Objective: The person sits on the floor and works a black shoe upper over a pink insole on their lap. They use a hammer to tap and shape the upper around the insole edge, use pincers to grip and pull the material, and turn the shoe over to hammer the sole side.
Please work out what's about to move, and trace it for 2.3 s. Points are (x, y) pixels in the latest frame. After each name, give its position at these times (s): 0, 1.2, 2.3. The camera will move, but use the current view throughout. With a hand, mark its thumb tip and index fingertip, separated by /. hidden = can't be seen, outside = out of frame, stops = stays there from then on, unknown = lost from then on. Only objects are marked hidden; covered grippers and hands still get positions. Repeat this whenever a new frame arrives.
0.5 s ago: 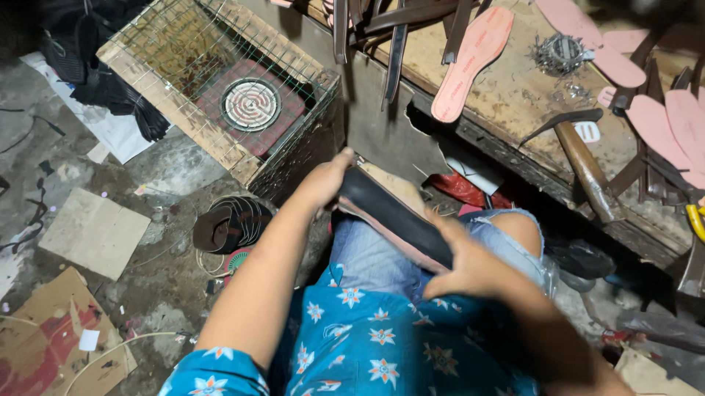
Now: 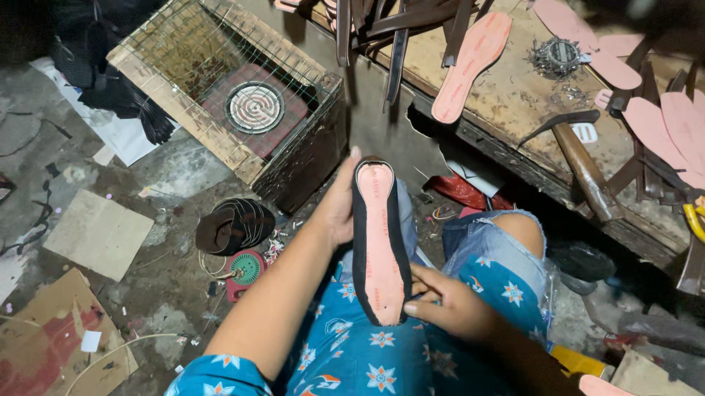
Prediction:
black shoe with pink insole: (380, 242) (349, 213) (395, 230)
dark metal pincers: hidden (554, 262) (449, 195)
left hand: (356, 149)/(384, 169) (328, 123)/(337, 144) (396, 153)/(411, 166)
right hand: (413, 308)/(404, 269) (560, 279)/(563, 261) (450, 214)/(457, 206)

